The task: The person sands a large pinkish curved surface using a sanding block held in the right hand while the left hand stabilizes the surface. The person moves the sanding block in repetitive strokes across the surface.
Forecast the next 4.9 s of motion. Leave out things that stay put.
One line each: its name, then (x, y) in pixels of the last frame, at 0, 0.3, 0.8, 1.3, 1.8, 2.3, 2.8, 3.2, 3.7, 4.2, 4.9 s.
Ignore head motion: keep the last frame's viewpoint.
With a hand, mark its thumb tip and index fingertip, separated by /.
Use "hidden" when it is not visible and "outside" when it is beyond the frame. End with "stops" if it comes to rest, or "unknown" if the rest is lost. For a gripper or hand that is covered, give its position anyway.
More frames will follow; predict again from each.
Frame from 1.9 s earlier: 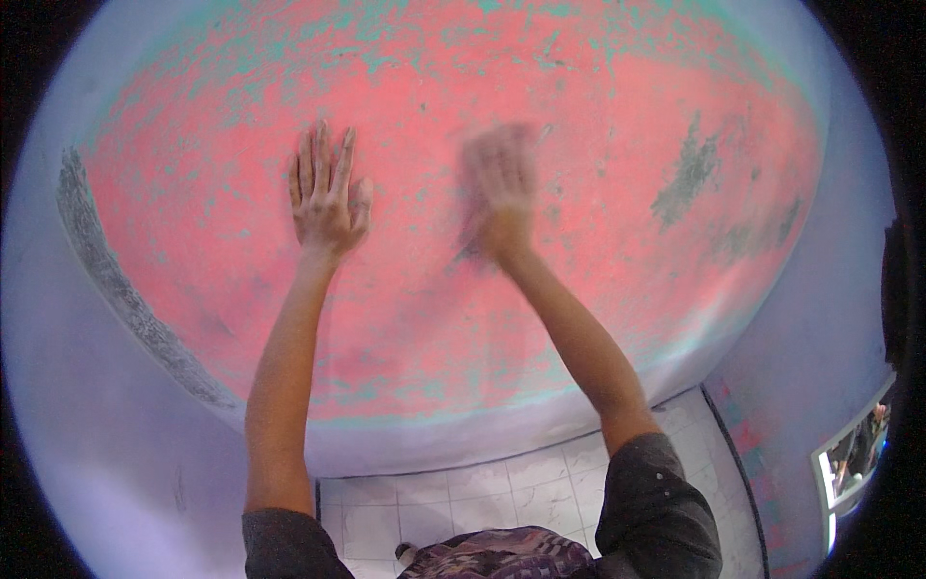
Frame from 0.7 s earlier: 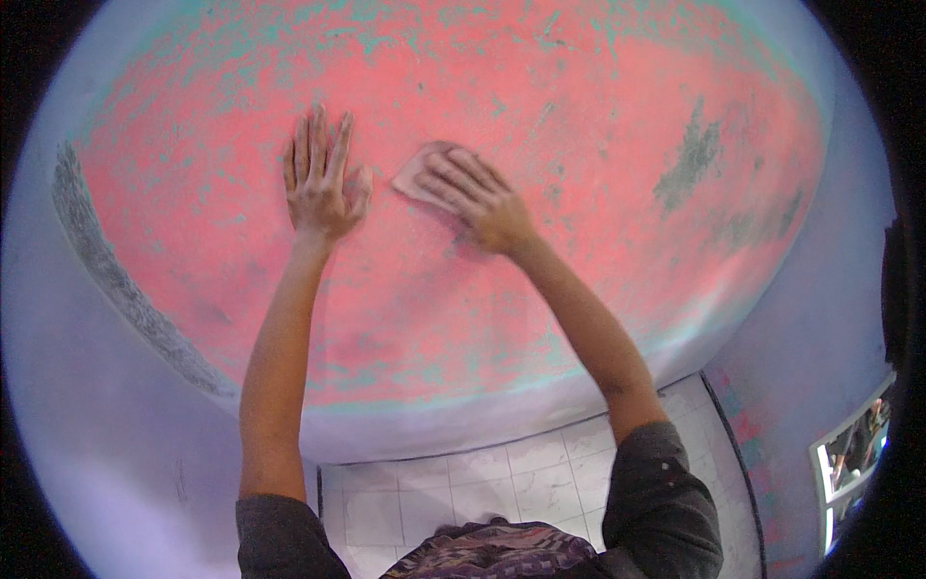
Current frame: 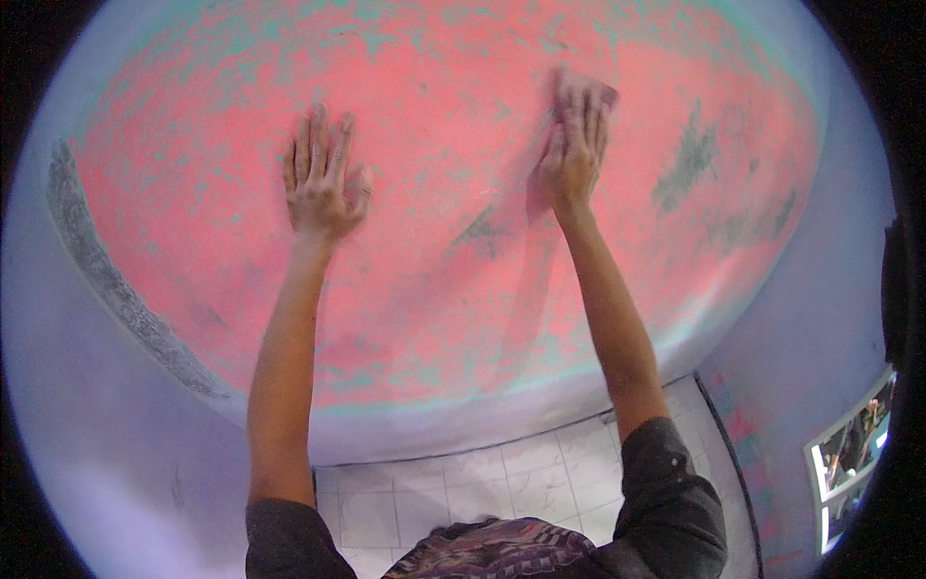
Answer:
pinkish-brown sandpaper pad: (583, 101) (412, 183) (431, 173) (457, 150) (510, 113) (544, 123) (569, 114) (595, 101) (595, 96) (559, 98) (546, 113)
left hand: (359, 165)/(349, 115) (355, 168)/(344, 118) (355, 169)/(341, 121) (364, 162)/(352, 114) (368, 163)/(356, 113) (377, 164)/(363, 114) stops
right hand: (546, 131)/(555, 89) (431, 221)/(398, 191) (433, 209)/(414, 171) (443, 184)/(434, 146) (489, 144)/(491, 99) (511, 139)/(521, 105) (545, 137)/(550, 101) (566, 130)/(578, 90) (561, 126)/(566, 85) (539, 135)/(544, 91) (515, 149)/(521, 108)

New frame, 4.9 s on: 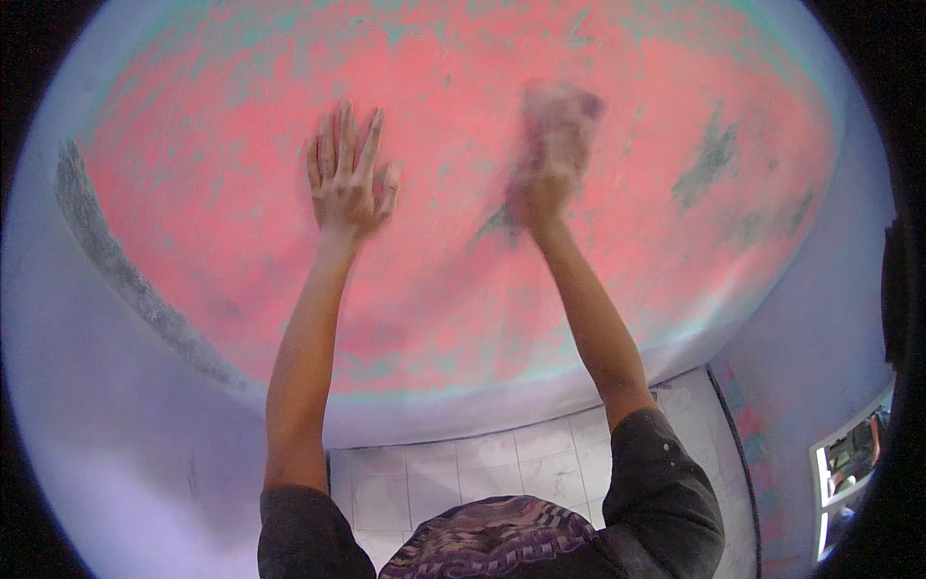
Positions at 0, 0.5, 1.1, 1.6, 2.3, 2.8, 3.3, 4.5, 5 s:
pinkish-brown sandpaper pad: (563, 113) (578, 143) (563, 129) (599, 147) (451, 171) (499, 164) (472, 167) (403, 205) (409, 191)
right hand: (530, 149)/(537, 108) (546, 170)/(563, 137) (536, 148)/(549, 119) (561, 162)/(580, 133) (423, 198)/(427, 160) (446, 188)/(480, 152) (446, 191)/(452, 159) (397, 233)/(381, 204) (390, 217)/(384, 185)

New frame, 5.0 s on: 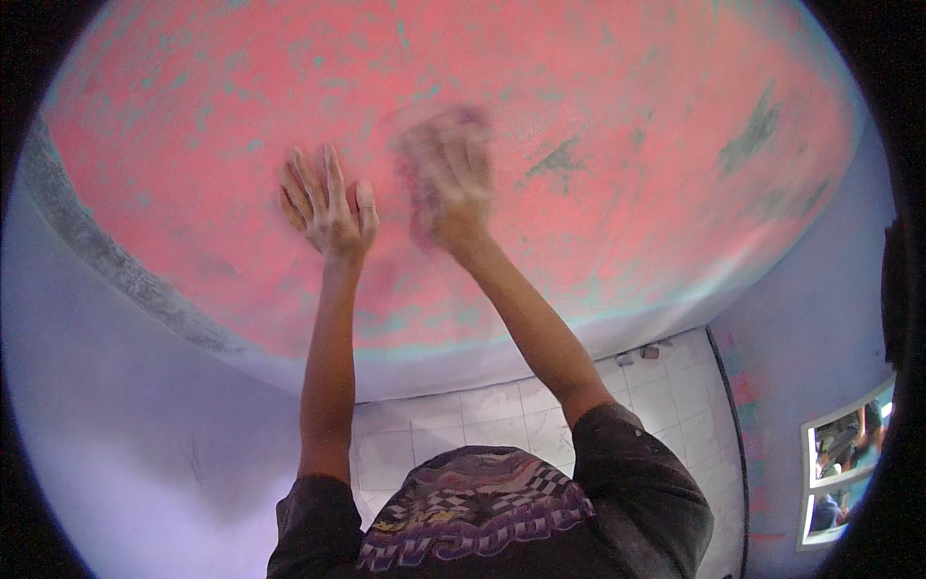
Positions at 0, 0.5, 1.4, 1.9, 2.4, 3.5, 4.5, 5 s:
pinkish-brown sandpaper pad: (446, 145) (530, 119) (581, 122) (495, 139) (423, 177) (390, 182) (404, 174) (438, 155)
right hand: (420, 177)/(414, 136) (487, 147)/(495, 108) (547, 151)/(558, 113) (486, 174)/(480, 136) (444, 206)/(417, 177) (415, 209)/(396, 176) (425, 198)/(406, 165) (435, 184)/(428, 144)

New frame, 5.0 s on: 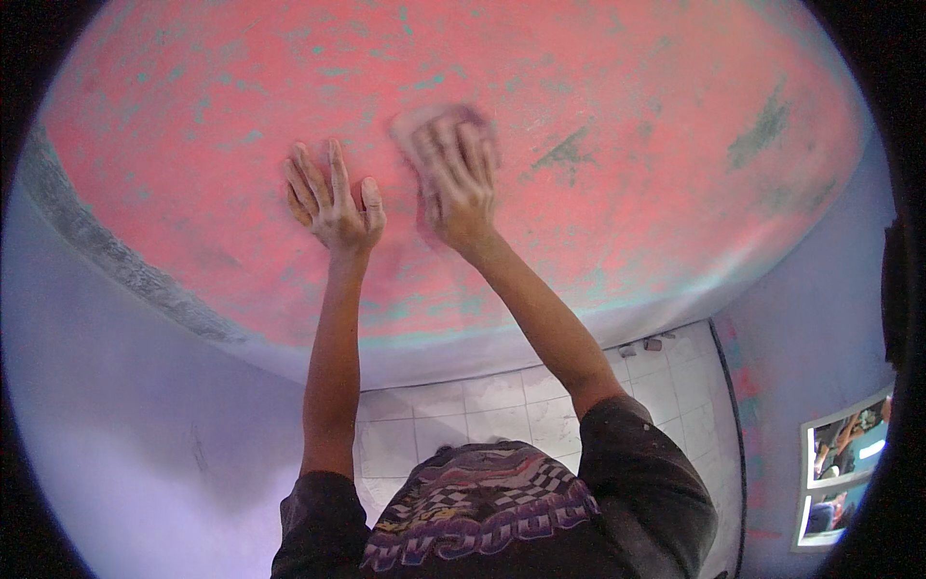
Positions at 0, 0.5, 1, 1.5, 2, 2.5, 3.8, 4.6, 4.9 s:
pinkish-brown sandpaper pad: (443, 142) (426, 157) (486, 135) (489, 128) (525, 134) (569, 124) (384, 166) (506, 73) (372, 151)
left hand: (367, 175)/(329, 140) (371, 175)/(333, 140) (366, 180)/(328, 145) (359, 180)/(323, 148) (363, 179)/(328, 145) (368, 185)/(331, 150) (360, 196)/(331, 163) (266, 178)/(231, 144) (272, 178)/(235, 145)
right hand: (440, 171)/(433, 130) (436, 179)/(421, 140) (458, 167)/(453, 129) (460, 156)/(461, 117) (486, 156)/(500, 122) (519, 142)/(542, 111) (408, 192)/(386, 162) (461, 122)/(460, 75) (385, 179)/(356, 143)

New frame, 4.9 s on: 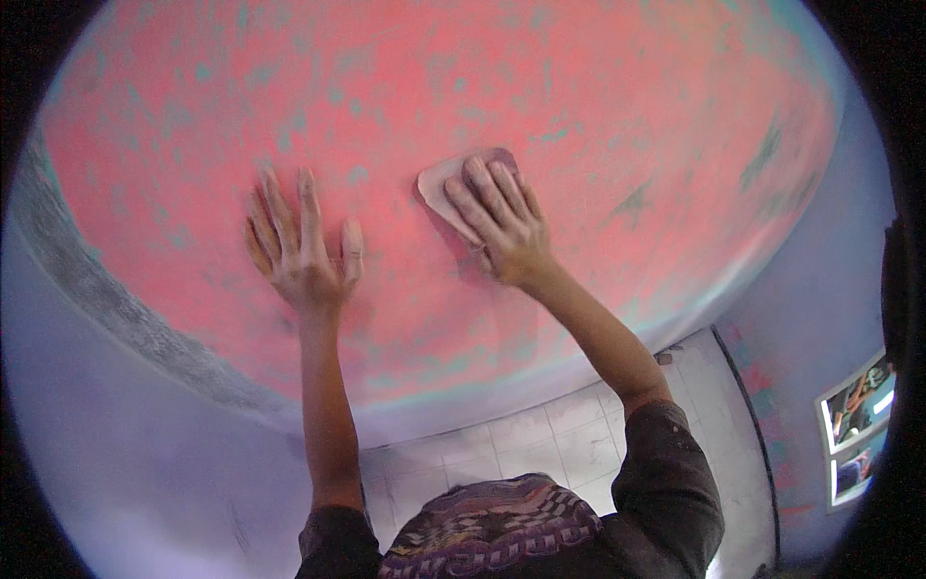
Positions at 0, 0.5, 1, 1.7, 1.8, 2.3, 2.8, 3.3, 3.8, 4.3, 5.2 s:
pinkish-brown sandpaper pad: (467, 188) (412, 229) (418, 199) (544, 134) (655, 130) (589, 124) (590, 127) (576, 124) (601, 127) (575, 123) (431, 210)
left hand: (348, 214)/(304, 169) (362, 214)/(314, 168) (373, 218)/(326, 168) (361, 223)/(317, 178) (358, 224)/(314, 181) (356, 225)/(329, 176) (364, 214)/(351, 154) (364, 211)/(351, 152) (367, 211)/(360, 153) (357, 212)/(350, 157) (354, 203)/(339, 153)
right hand: (476, 219)/(454, 178) (444, 254)/(421, 214) (445, 219)/(422, 179) (530, 179)/(527, 137) (584, 149)/(608, 108) (543, 172)/(539, 123) (553, 161)/(559, 119) (538, 168)/(535, 126) (563, 162)/(566, 122) (555, 157)/(555, 118) (463, 226)/(422, 210)

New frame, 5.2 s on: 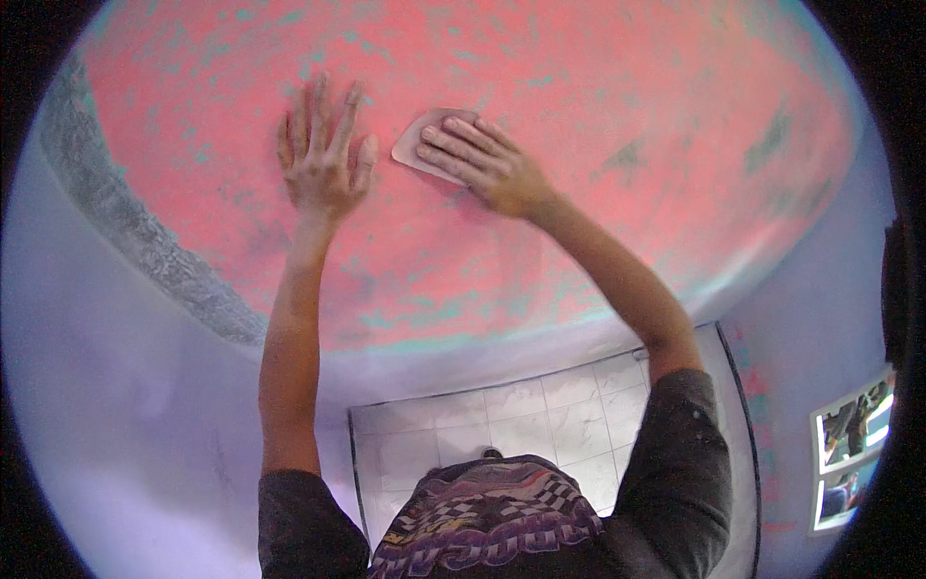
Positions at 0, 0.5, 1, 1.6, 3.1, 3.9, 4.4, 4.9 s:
pinkish-brown sandpaper pad: (438, 145) (444, 134) (431, 163) (473, 128) (404, 147) (611, 75) (602, 67) (609, 67)
right hand: (467, 162)/(430, 143) (474, 162)/(441, 135) (466, 183)/(438, 155) (499, 164)/(481, 124) (419, 183)/(392, 150) (555, 98)/(572, 67) (546, 100)/(557, 64) (554, 98)/(564, 61)

